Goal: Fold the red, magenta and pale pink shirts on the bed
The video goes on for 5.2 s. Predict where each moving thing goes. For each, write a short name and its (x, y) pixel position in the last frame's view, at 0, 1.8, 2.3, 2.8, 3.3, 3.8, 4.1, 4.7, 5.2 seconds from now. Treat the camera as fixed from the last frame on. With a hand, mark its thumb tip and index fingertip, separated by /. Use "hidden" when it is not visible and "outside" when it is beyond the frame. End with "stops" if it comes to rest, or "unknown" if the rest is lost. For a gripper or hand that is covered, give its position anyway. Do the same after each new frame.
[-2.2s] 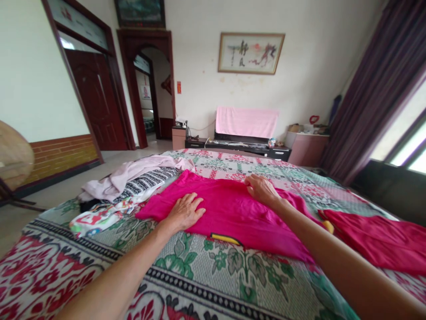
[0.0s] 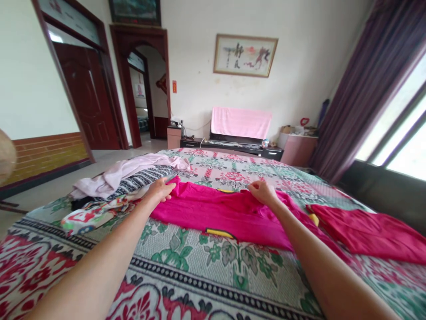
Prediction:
left hand: (177, 185)/(167, 178) (171, 157)/(170, 153) (176, 165)/(176, 160) unknown
right hand: (250, 186)/(249, 190) (282, 173)/(286, 174) (277, 180)/(281, 179) (281, 191)/(279, 187) (278, 187)/(276, 176) (269, 197)/(264, 196) (268, 199)/(264, 198) (273, 197)/(264, 198) (262, 192)/(257, 194)

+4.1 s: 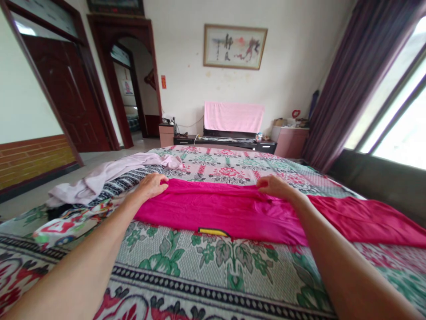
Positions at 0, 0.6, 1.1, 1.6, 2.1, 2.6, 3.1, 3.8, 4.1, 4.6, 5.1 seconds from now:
left hand: (167, 187)/(169, 184) (173, 188)/(176, 189) (162, 176)/(164, 177) (158, 182)/(161, 173) (156, 180)/(153, 182) (150, 172)/(153, 171) (176, 188)/(169, 180) (186, 187)/(185, 177) (237, 193)/(237, 186) (253, 195)/(255, 193) (245, 189)/(246, 182)
right hand: (263, 192)/(259, 192) (267, 190)/(259, 192) (256, 186)/(252, 188) (249, 189)/(245, 189) (252, 186)/(250, 186) (251, 181)/(246, 179) (240, 192)/(235, 190) (269, 181)/(262, 177) (283, 190)/(282, 192) (285, 183)/(284, 180) (281, 189)/(275, 182)

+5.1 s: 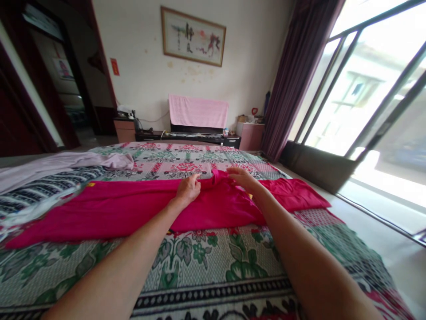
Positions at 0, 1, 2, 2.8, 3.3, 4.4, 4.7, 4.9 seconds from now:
left hand: (197, 182)/(199, 175) (198, 193)/(199, 197) (229, 223)/(225, 215) (223, 214)/(221, 219) (223, 213)/(221, 217) (210, 186)/(213, 184) (208, 198)/(213, 198) (207, 201)/(213, 202)
right hand: (228, 177)/(225, 172) (238, 187)/(229, 186) (246, 191)/(243, 192) (269, 224)/(254, 218) (259, 200)/(252, 202) (234, 192)/(228, 189) (236, 190)/(230, 188) (235, 186)/(228, 180)

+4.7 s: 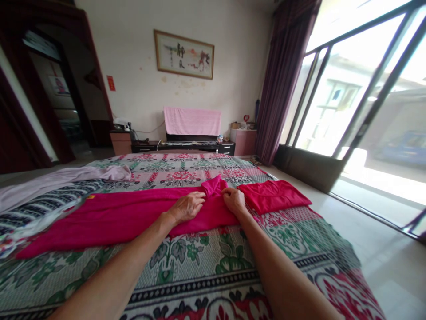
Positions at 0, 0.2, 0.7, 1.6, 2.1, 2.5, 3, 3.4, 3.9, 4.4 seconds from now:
left hand: (201, 203)/(206, 202) (200, 206)/(206, 207) (201, 207)/(206, 205) (191, 193)/(192, 200) (207, 207)/(209, 207) (193, 185)/(197, 187) (196, 184)/(199, 187) (192, 177)/(196, 181) (181, 196)/(184, 198) (177, 197)/(184, 197)
right hand: (226, 195)/(222, 193) (225, 190)/(219, 185) (210, 184)/(205, 182) (223, 185)/(223, 189) unknown

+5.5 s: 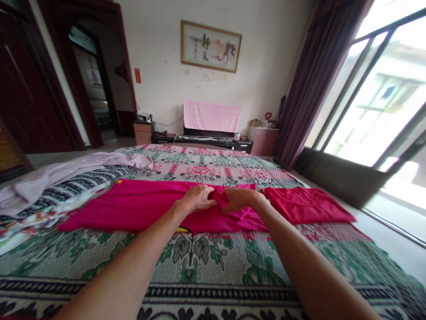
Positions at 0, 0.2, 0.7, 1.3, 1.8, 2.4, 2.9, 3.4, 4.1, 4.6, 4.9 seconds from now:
left hand: (216, 201)/(213, 200) (215, 195)/(219, 190) (221, 191)/(217, 194) (219, 191)/(216, 192) (209, 200)/(211, 200) (218, 194)/(223, 195) (214, 191)/(215, 194) (211, 200)/(217, 201) (210, 189)/(219, 188) (220, 194)/(224, 196) (239, 217)/(242, 209)
right hand: (226, 211)/(225, 203) (231, 201)/(228, 200) (236, 180)/(230, 178) (235, 192)/(232, 195) (250, 193)/(244, 193) (252, 192)/(251, 188) (252, 189)/(247, 187) (235, 216)/(235, 210) (252, 189)/(243, 193) (248, 187)/(247, 191) (245, 187)/(239, 187)

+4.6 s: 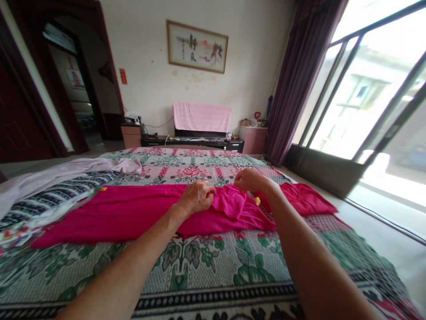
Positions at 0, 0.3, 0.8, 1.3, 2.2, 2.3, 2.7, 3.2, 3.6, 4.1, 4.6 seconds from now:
left hand: (210, 195)/(215, 197) (229, 217)/(232, 208) (229, 220)/(232, 209) (223, 201)/(225, 196) (203, 185)/(204, 187) (203, 187)/(205, 186) (201, 187)/(202, 189) (189, 191)/(195, 190) (190, 192)/(190, 186) (116, 204)/(116, 198) (117, 205)/(118, 199)
right hand: (238, 186)/(237, 190) (235, 186)/(230, 186) (234, 184)/(229, 182) (235, 181)/(230, 181) (234, 187)/(232, 188) (236, 187)/(233, 187) (240, 185)/(236, 186) (228, 188)/(224, 188) (231, 189)/(226, 189) (230, 189)/(224, 189) (202, 201)/(204, 198)

